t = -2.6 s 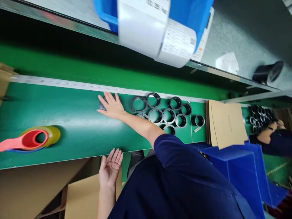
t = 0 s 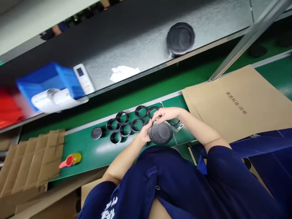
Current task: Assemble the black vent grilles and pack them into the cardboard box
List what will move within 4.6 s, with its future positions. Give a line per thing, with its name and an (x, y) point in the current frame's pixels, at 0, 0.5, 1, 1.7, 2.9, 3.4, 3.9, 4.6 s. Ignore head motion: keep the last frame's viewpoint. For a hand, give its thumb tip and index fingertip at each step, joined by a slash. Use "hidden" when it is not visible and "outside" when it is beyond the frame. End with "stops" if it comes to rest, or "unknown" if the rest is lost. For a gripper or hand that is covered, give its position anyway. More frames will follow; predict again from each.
black round vent grille: (96, 133) (96, 133) (96, 133) (96, 133) (96, 133) (102, 134) (98, 160) (92, 201)
black round vent grille: (161, 132) (103, 159) (94, 166) (112, 146) (107, 149) (115, 150) outside (107, 198)
left hand: (149, 116)/(161, 118) (86, 159)/(97, 146) (75, 171)/(88, 156) (102, 157)/(111, 151) (109, 171)/(113, 172) (119, 150)/(113, 141) outside (109, 197)/(105, 193)
right hand: (157, 123)/(152, 122) (105, 156)/(105, 152) (92, 154)/(95, 158) (115, 153)/(108, 146) (107, 155)/(103, 147) (104, 140)/(99, 129) unknown

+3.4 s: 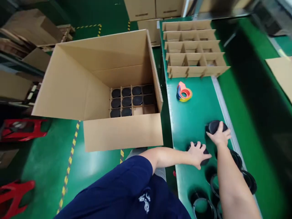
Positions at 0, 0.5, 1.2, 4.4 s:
black round vent grille: (216, 128) (180, 117) (143, 106) hidden
black round vent grille: (198, 153) (126, 102) (139, 111) hidden
left hand: (201, 168)/(212, 155) (129, 110)/(129, 97) (140, 114)/(143, 109) outside

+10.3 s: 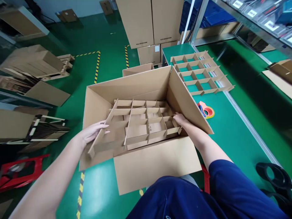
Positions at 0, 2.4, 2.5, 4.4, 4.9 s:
cardboard divider grid: (137, 125) hidden hidden hidden (150, 121)
left hand: (110, 125)/(111, 121) outside outside outside unknown
right hand: (173, 118)/(173, 118) outside outside unknown

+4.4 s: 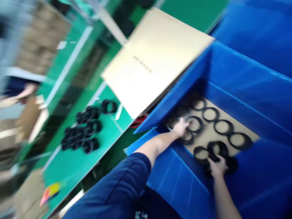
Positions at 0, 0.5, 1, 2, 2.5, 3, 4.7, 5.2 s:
bunch of black plastic rings: (186, 125) (103, 146) (11, 199) hidden hidden hidden outside hidden
bunch of black plastic rings: hidden hidden outside (19, 194) outside stops
pair of black plastic rings: (204, 109) (204, 109) (204, 109) (204, 109) (204, 109) (204, 109) (101, 140) (100, 134)
pair of black plastic rings: (232, 134) (232, 134) (232, 134) (232, 134) (232, 134) (232, 134) hidden (98, 94)
left hand: (185, 129)/(188, 126) (95, 184)/(95, 166) (38, 184)/(35, 181) unknown

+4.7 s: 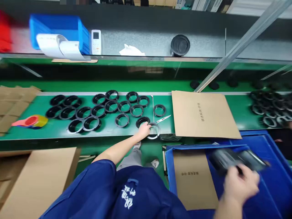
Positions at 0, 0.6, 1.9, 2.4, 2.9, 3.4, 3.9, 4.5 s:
pair of black plastic rings: (148, 127) (144, 121) (153, 115) (153, 115) (153, 115) (153, 115) hidden hidden
printed cardboard sheet: (194, 178) (194, 178) (196, 173) (220, 184) outside (202, 108) stops
small silver knife: (163, 119) (163, 119) (163, 119) (163, 119) (163, 119) (169, 114) (168, 115) outside
left hand: (149, 128)/(151, 128) (148, 124)/(148, 120) (156, 156)/(150, 157) (165, 145)/(164, 146) (165, 120)/(167, 121) (165, 118)/(168, 119) (169, 117)/(170, 115) outside

